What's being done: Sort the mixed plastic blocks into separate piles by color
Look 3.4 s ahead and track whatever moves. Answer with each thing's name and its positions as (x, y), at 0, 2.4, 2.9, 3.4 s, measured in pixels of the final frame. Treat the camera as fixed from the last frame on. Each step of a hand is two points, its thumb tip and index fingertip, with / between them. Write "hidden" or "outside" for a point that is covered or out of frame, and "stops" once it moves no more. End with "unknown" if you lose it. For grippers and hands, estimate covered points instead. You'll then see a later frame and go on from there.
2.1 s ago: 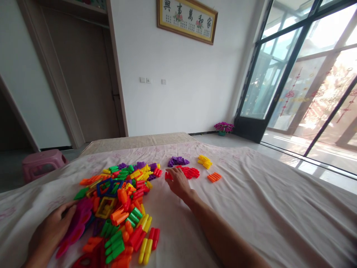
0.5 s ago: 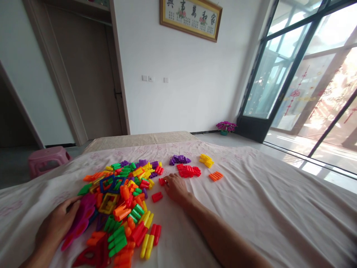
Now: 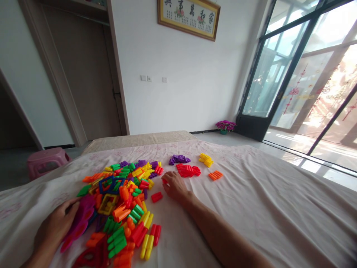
red plastic block: (159, 170) (158, 170) (168, 168) hidden
right hand: (165, 184)/(161, 180) (159, 179)/(156, 167) (170, 172)/(167, 165) (168, 176)/(162, 170)

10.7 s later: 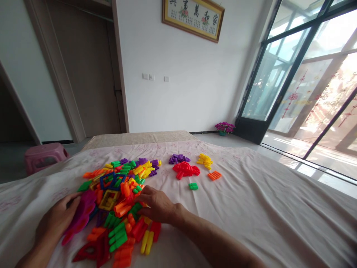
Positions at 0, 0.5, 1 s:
green plastic block: (136, 210) (168, 178) hidden
right hand: (139, 216)/(134, 204) (171, 177)/(166, 176) (172, 190)/(167, 190)

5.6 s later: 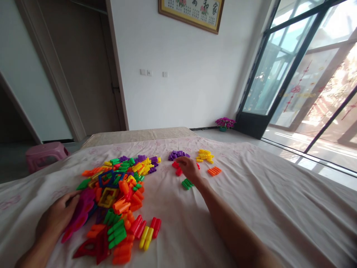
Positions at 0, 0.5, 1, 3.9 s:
yellow plastic block: (146, 237) (146, 237) (154, 186) hidden
red plastic block: (155, 226) (154, 226) (161, 186) hidden
right hand: (181, 165)/(176, 161) (159, 232)/(152, 222) (165, 191)/(165, 185) (189, 162)/(185, 157)

